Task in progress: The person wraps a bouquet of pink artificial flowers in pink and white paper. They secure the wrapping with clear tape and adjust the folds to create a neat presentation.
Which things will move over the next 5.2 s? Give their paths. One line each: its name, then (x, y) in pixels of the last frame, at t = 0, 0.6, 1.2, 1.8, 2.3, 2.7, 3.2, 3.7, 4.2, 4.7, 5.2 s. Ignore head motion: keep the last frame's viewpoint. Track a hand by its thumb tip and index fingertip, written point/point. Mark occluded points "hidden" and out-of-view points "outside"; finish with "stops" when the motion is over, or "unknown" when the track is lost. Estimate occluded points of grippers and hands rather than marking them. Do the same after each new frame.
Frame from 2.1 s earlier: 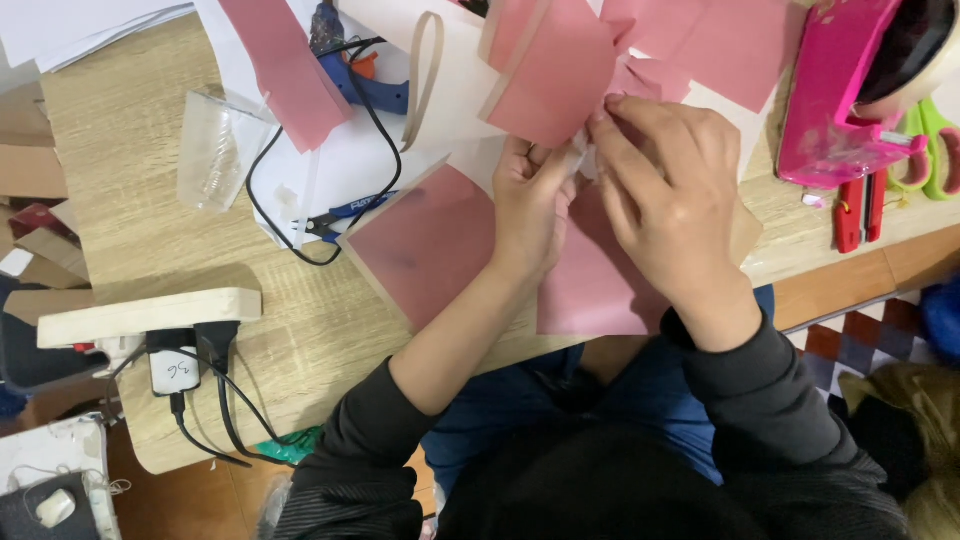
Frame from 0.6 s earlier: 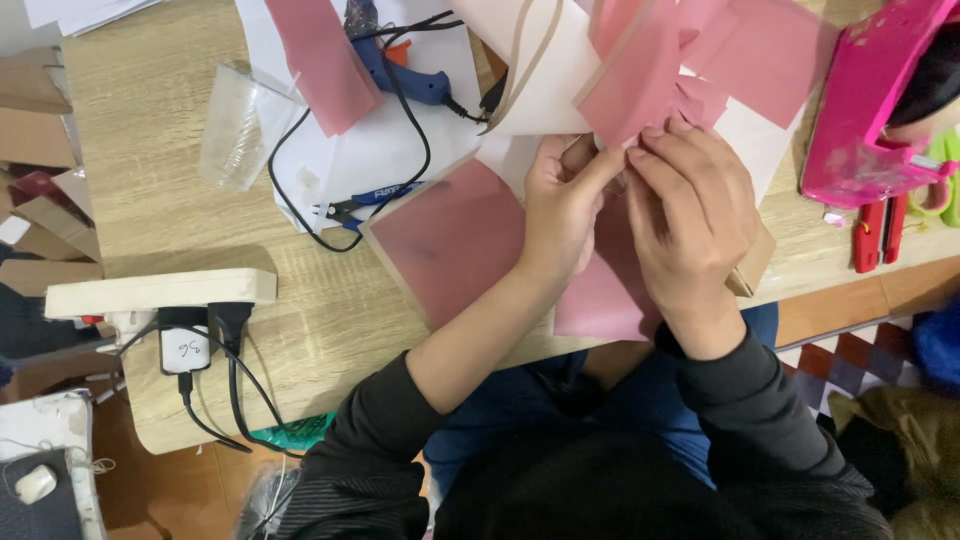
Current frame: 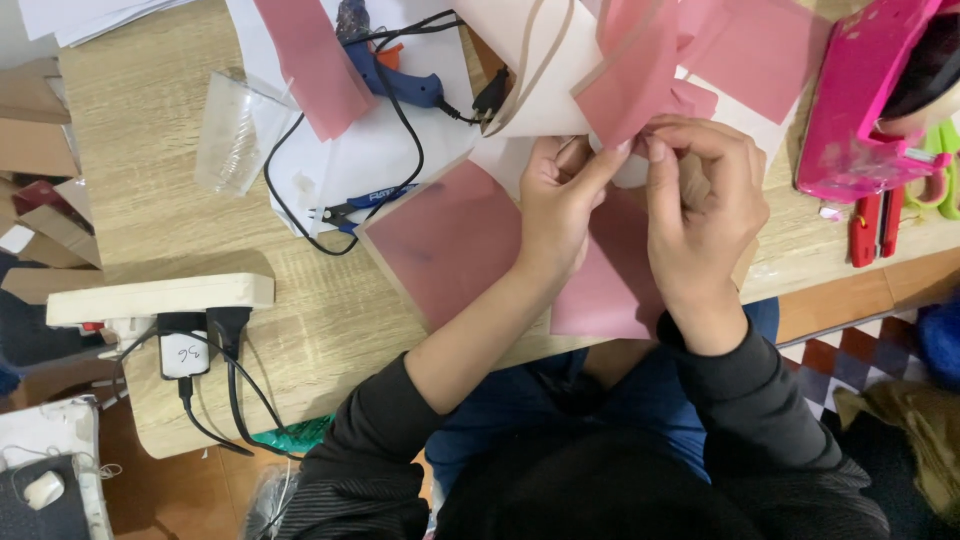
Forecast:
left hand: (621, 146)/(588, 151) (608, 149)/(590, 140) (623, 143)/(596, 139) (625, 133)/(598, 127) (618, 142)/(594, 132) (627, 143)/(598, 129) (608, 154)/(588, 133) (617, 143)/(597, 130) (632, 142)/(608, 131) (625, 147)/(605, 135) (633, 143)/(610, 128)
right hand: (660, 137)/(663, 140) (628, 138)/(629, 142) (659, 117)/(668, 117) (662, 123)/(658, 126) (640, 139)/(631, 147) (635, 150)/(633, 155) (623, 152)/(622, 156) (639, 146)/(634, 151) (705, 113)/(712, 108) (655, 155)/(650, 156) (685, 128)/(693, 120)

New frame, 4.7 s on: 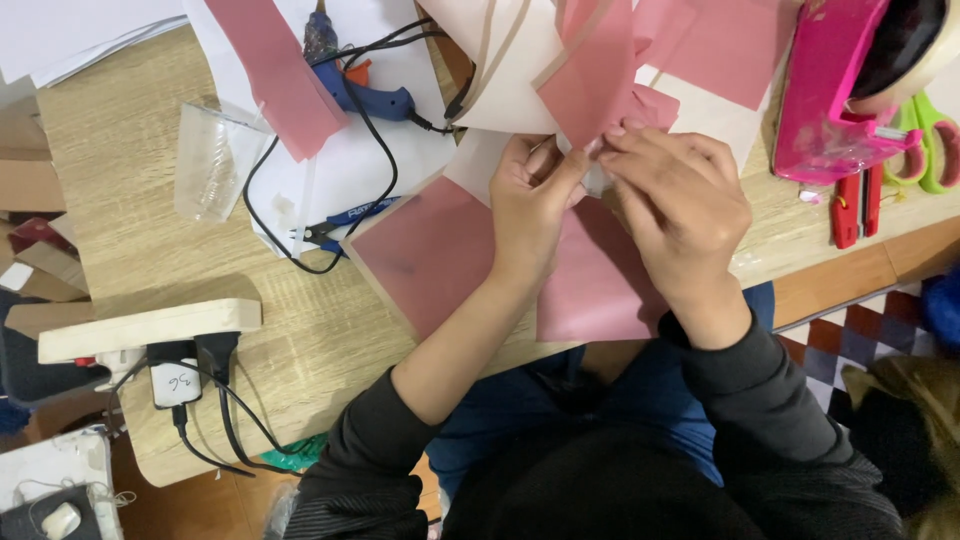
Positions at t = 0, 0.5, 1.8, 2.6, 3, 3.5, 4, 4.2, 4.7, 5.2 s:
bouquet of pink flowers in pink and white paper: (597, 63) (599, 63) (596, 64) (611, 61) (607, 60) (638, 54) (642, 53) (637, 51) (627, 53) (597, 63)
left hand: (587, 148)/(567, 137) (593, 144)/(571, 130) (584, 149)/(563, 140) (597, 150)/(581, 132) (585, 158)/(571, 138) (610, 157)/(588, 118) (599, 147)/(581, 114) (592, 147)/(576, 113) (582, 143)/(564, 121) (561, 141)/(564, 124)
right hand: (613, 155)/(608, 157) (639, 127)/(645, 119) (615, 139)/(612, 139) (609, 148)/(603, 149) (605, 147)/(601, 150) (620, 140)/(621, 148) (614, 143)/(612, 150) (611, 150)/(604, 150) (615, 164)/(604, 151) (605, 187)/(594, 162)

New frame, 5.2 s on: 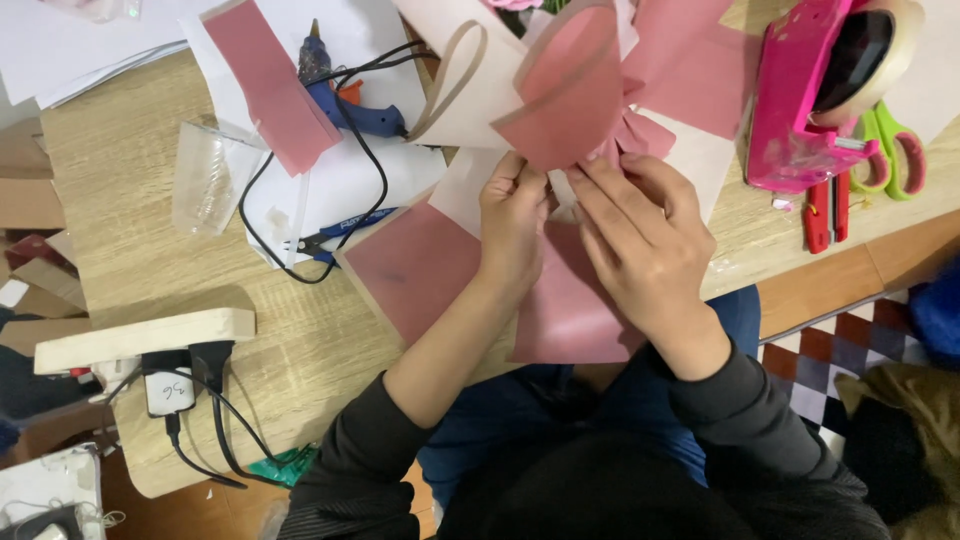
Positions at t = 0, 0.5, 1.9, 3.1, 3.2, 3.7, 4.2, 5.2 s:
bouquet of pink flowers in pink and white paper: (573, 83) (632, 67) (634, 154) (673, 178) (672, 173) (644, 167) (606, 174) (568, 180)
left hand: (544, 155)/(547, 139) (583, 172)/(583, 141) (571, 243)/(571, 223) (584, 259)/(560, 250) (584, 255)/(565, 262) (622, 300)/(577, 241) (595, 282)/(551, 251) (846, 136)/(846, 129)
right hand: (581, 196)/(569, 173) (600, 219)/(602, 180) (653, 262)/(701, 198) (629, 275)/(651, 229) (628, 275)/(648, 229) (620, 267)/(638, 230) (593, 258)/(621, 241) (875, 121)/(871, 150)

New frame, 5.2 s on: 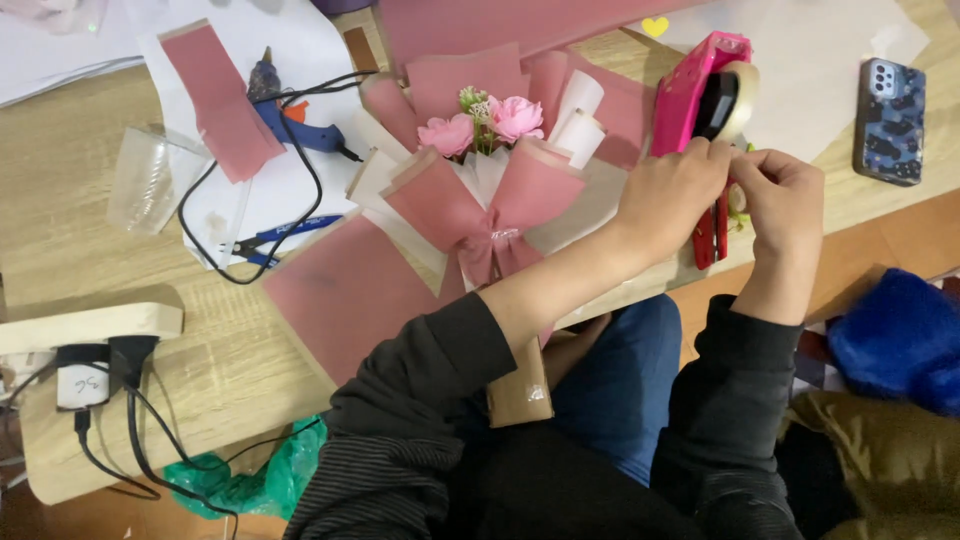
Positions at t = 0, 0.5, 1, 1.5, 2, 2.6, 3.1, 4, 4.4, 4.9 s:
strip of clear tape: (735, 152) (733, 191) (711, 223) (693, 236) (683, 233) (717, 240) (490, 325) (473, 290) (460, 253) (459, 255)
left hand: (713, 167)/(712, 161) (709, 151)/(707, 155) (703, 156)/(710, 160) (714, 208)/(681, 209) (732, 192)/(712, 206) (712, 223)/(708, 222) (429, 322)/(435, 305) (426, 305)/(425, 297) (420, 275)/(419, 265) (424, 282)/(411, 270)
right hand: (737, 157)/(734, 180) (731, 232)/(728, 241) (703, 267)/(695, 279) (688, 262)/(677, 271) (676, 260)/(665, 265) (686, 270)/(683, 275) (521, 334)/(532, 336) (516, 287)/(527, 284) (505, 244)/(509, 238) (503, 241)/(502, 242)

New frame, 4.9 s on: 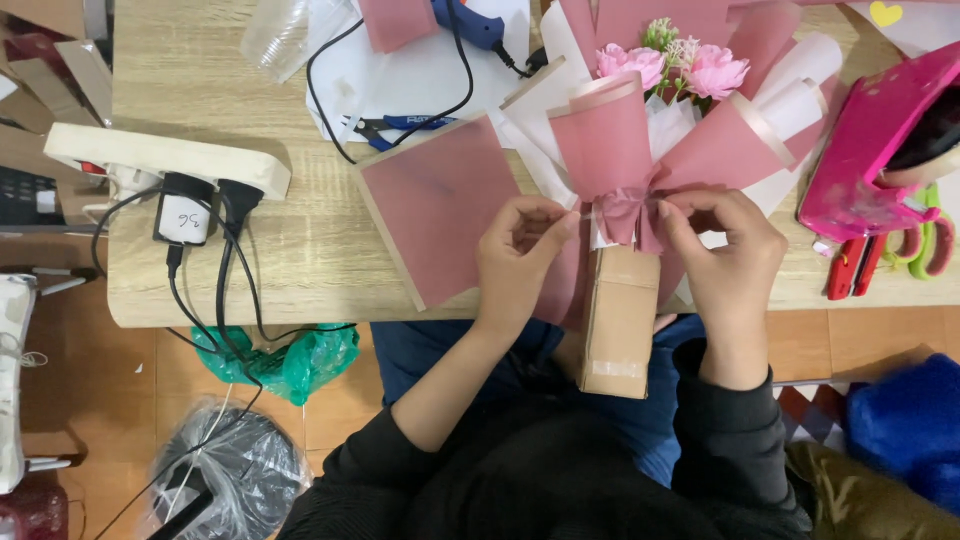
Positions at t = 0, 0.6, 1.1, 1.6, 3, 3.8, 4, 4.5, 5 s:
bouquet of pink flowers in pink and white paper: (657, 150) (655, 150) (656, 149) (664, 147) (683, 144) (722, 190) (713, 187) (718, 208) (719, 211)
strip of clear tape: (618, 204) (617, 200) (613, 196) (624, 194) (638, 186) hidden hidden hidden hidden
square pink paper sheet with gold border: (441, 210) (441, 210) (441, 210) (465, 177) (464, 153) (549, 232) stops
left hand: (575, 221)/(561, 205) (573, 216)/(574, 213) (568, 206)/(566, 207) (581, 199)/(570, 206) (602, 182)/(602, 181) (621, 236)/(619, 244) (627, 239)/(631, 239) (646, 269)/(645, 229) (618, 231)/(624, 203)
right hand: (668, 203)/(669, 204) (671, 198)/(674, 201) (666, 197)/(670, 204) (669, 202)/(671, 211) (676, 197)/(688, 207) (710, 267)/(731, 262) (712, 269)/(727, 258) (708, 276)/(724, 261) (699, 270)/(714, 249)

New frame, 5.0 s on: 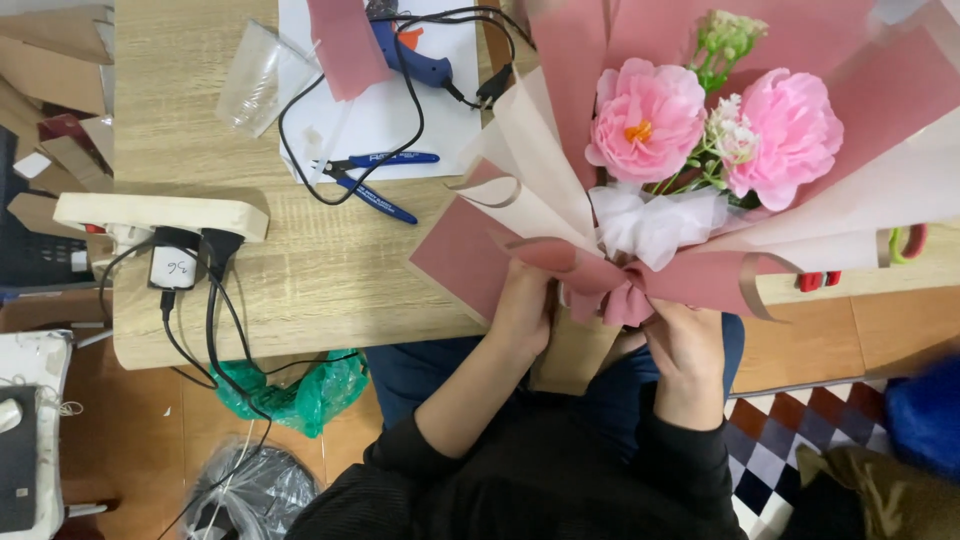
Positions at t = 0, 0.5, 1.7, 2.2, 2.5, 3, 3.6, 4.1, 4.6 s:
bouquet of pink flowers in pink and white paper: (667, 210) (661, 178) (649, 184) (654, 185) (654, 186) (660, 186) (656, 186) (683, 184) (679, 195)
left hand: (561, 238)/(568, 211) (556, 244)/(504, 207) (598, 213)/(560, 185) (578, 240)/(551, 214) (615, 296)/(582, 228) (606, 254)/(585, 231) (600, 242)/(585, 220) (598, 219)/(601, 189) (625, 259)/(575, 216)
right hand: (655, 269)/(668, 248) (666, 259)/(658, 242) (601, 283)/(635, 271) (601, 287)/(643, 246) (603, 291)/(646, 249) (608, 284)/(659, 239) (602, 290)/(651, 246) (632, 283)/(661, 255) (621, 281)/(660, 247)

